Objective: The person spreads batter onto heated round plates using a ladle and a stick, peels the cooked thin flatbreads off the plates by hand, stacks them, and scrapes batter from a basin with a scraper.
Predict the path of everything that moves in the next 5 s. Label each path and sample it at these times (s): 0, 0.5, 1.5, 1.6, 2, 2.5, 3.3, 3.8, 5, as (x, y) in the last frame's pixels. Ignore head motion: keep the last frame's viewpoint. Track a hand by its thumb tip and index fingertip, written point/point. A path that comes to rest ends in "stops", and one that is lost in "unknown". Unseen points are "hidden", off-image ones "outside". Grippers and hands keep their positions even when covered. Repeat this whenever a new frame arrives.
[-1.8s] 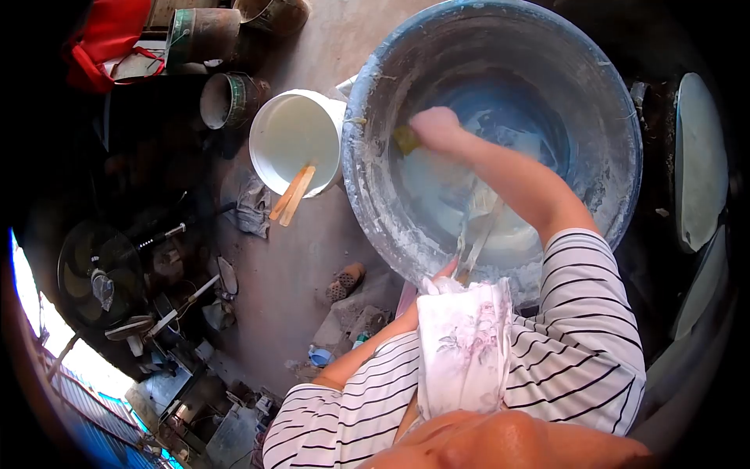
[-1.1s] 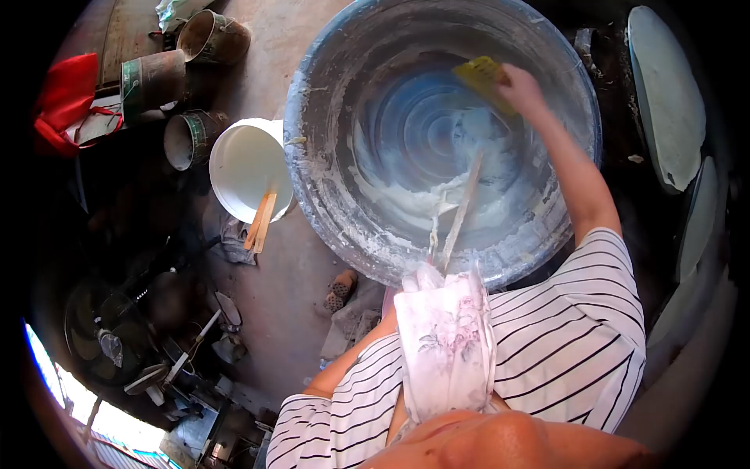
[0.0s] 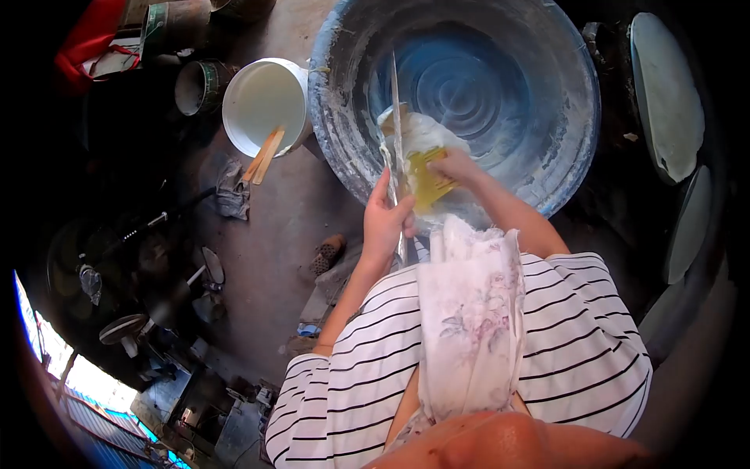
yellow plastic scraper: (428, 176) (436, 112) hidden hidden hidden hidden hidden hidden hidden
metal ladle: (389, 166) (380, 161) (432, 159) (416, 158) (362, 124) (396, 130) outside (339, 351) (396, 432)
long flat spreading stick: (398, 147) (388, 153) (462, 172) (497, 173) (489, 235) (455, 205) (487, 421) (430, 366) (377, 408)
left hand: (412, 198)/(388, 169) (401, 188)/(381, 166) (425, 190)/(427, 163) (414, 187)/(412, 155) (360, 136)/(371, 126) (395, 143)/(406, 130) (202, 463)/(190, 444) (327, 328)/(283, 348) (393, 432)/(397, 430)
right hand: (431, 171)/(435, 169) (450, 125)/(456, 116) (449, 201)/(434, 210) (486, 232)/(475, 236) (497, 267)/(493, 266) (462, 262)/(461, 257) (450, 434)/(467, 417) (398, 388)/(399, 372) (375, 396)/(373, 401)

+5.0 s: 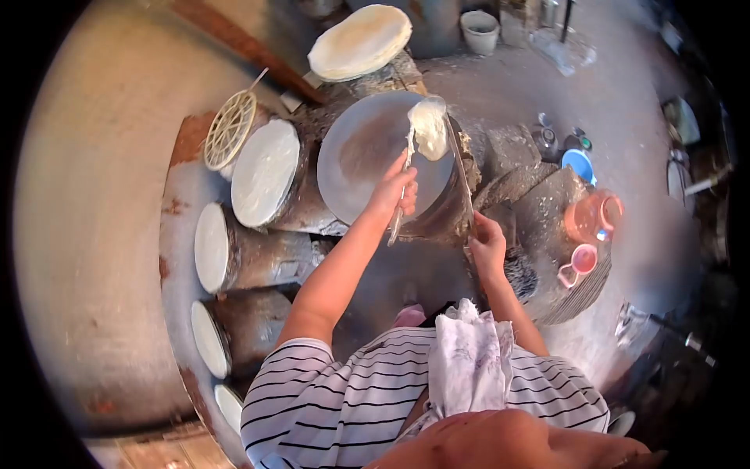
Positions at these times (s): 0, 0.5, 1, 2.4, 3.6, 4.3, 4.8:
metal ladle: (408, 158) (379, 138) (356, 131) (302, 201) (359, 246) (332, 250) (236, 263)
long flat spreading stick: (464, 188) (417, 162) (409, 168) (394, 138) (361, 150) (396, 205) (324, 236)
left hand: (414, 171)/(408, 152) (378, 158)/(384, 139) (352, 157)/(353, 136) (318, 221)/(306, 208) (365, 283)/(358, 262) (347, 281)/(336, 259) (248, 295)/(242, 270)
right hand: (473, 238)/(475, 216) (419, 222)/(419, 207) (408, 216)/(407, 201) (431, 143)/(419, 137) (412, 146)/(395, 144) (454, 215)/(435, 210) (327, 267)/(333, 256)

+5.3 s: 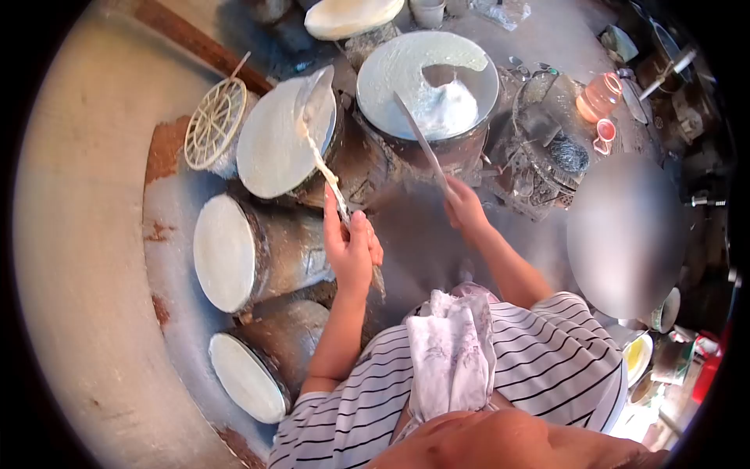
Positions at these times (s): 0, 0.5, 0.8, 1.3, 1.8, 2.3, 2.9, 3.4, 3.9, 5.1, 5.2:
metal ladle: (325, 170) (387, 112) (432, 73) (459, 42) (444, 27) (426, 55) (463, 73) (443, 415) (528, 430) (467, 464) (467, 464)
long flat spreading stick: (425, 148) (483, 87) (496, 90) (482, 53) (502, 65) (469, 81) (490, 81) (432, 239) (387, 437) outside outside
left hand: (359, 212)/(331, 187) (408, 165)/(382, 140) (444, 117)/(417, 97) (471, 85)/(445, 67) (448, 58)/(429, 48) (422, 69)/(420, 67) (448, 98)/(451, 86) (461, 401)/(499, 394) (527, 420)/(530, 422) outside outside
right hand: (451, 189)/(448, 175) (503, 118)/(496, 114) (530, 116)/(520, 115) (521, 81)/(512, 76) (529, 100)/(519, 85) (518, 104)/(506, 94) (513, 101)/(506, 94) (479, 185)/(468, 182) (411, 401)/(404, 402) outside outside

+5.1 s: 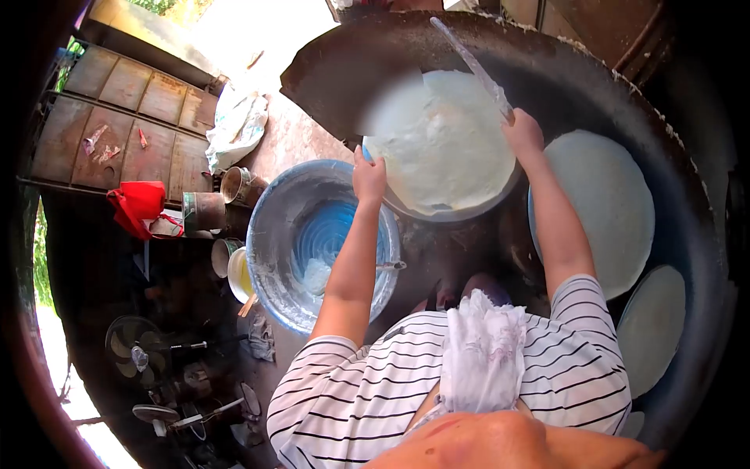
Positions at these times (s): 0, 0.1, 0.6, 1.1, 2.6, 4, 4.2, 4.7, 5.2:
long flat spreading stick: (478, 73) (464, 56) (370, 30) (304, 104) (679, 299) (670, 342) (660, 366) outside outside
thin round flatbread: (443, 143) (438, 138) (424, 124) (405, 141) (632, 290) (673, 346) (660, 369) outside outside
thin round flatbread: (650, 328) (650, 328) (650, 328) (650, 328) hidden (624, 317) (606, 335) (533, 452) outside
left hand: (377, 158)/(355, 144) (374, 150)/(354, 135) (376, 136)/(357, 118) (372, 95)/(368, 84) (650, 210)/(649, 205) (636, 301)/(643, 301) (617, 327)/(626, 324) (566, 468)/(576, 465) outside
right hand: (504, 119)/(512, 117) (503, 111)/(510, 108) (451, 70)/(453, 64) (430, 101)/(426, 92) (653, 322)/(653, 319) (636, 358)/(649, 355) (623, 376)/(633, 372) (503, 467)/(503, 468) outside

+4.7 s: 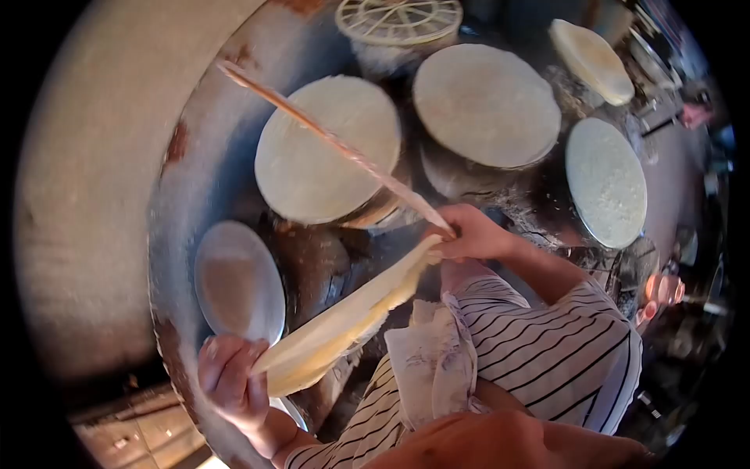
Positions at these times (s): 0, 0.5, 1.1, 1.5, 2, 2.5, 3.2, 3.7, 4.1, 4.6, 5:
metal ladle: hidden hidden hidden hidden (424, 467) (473, 443) (486, 465) (489, 449) (479, 452) outside (495, 465)
long flat spreading stick: (346, 150) (680, 61) (614, 47) (558, 45) (342, 400) outside outside (451, 468) (456, 465) outside outside
thin round flatbread: (346, 319) (613, 13) (593, 59) (603, 68) stops
thin round flatbread: (349, 328) (615, 14) hidden hidden hidden hidden hidden hidden hidden hidden hidden
left hand: (270, 361)/(256, 345) outside (559, 60)/(566, 48) (492, 269)/(475, 259) (415, 460)/(435, 463) (472, 452)/(469, 450) outside (485, 461)/(484, 460) (475, 463)/(477, 461) outside (490, 467)/(491, 468)
right hand: (432, 255)/(436, 241) (669, 55)/(674, 59) (632, 95)/(629, 90) (575, 116)/(565, 112) (421, 371)/(417, 377) outside outside (439, 463)/(438, 463) (452, 458)/(449, 457) outside (459, 467)/(457, 466)

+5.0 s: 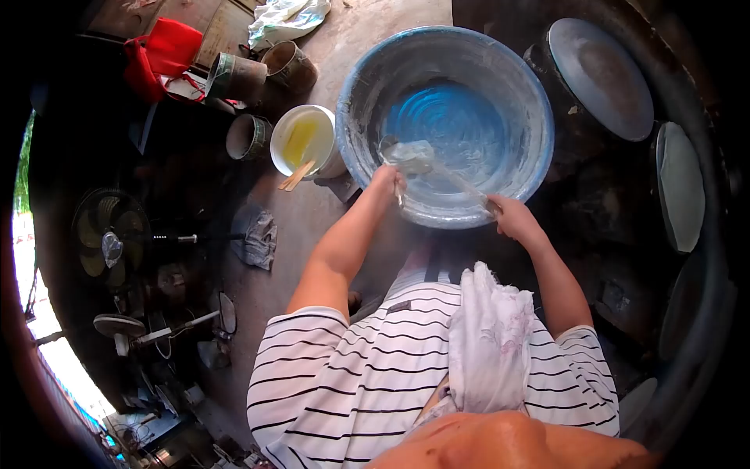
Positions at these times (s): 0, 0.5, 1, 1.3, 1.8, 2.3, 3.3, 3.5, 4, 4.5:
metal ladle: (393, 171) (405, 178) (417, 163) (356, 144) (391, 136) (411, 104) (689, 228) (699, 375) (687, 358) (696, 330)
long flat spreading stick: (459, 183) (449, 180) (445, 172) (476, 139) (465, 169) (491, 147) (682, 319) (686, 372) (656, 379) (668, 368)
left hand: (396, 163)/(395, 161) (413, 179)/(413, 172) (417, 161)/(411, 169) (343, 155)/(329, 188) (389, 132)/(370, 147) (409, 101)/(398, 112) (687, 218)/(680, 229) unknown
right hand: (499, 205)/(491, 193) (482, 215)/(476, 210) (478, 206)/(472, 191) (544, 215)/(530, 187) (490, 222)/(487, 202) (506, 213)/(506, 190) (626, 386)/(633, 364) (651, 388)/(657, 381) (639, 381)/(642, 382) (648, 369)/(654, 373)

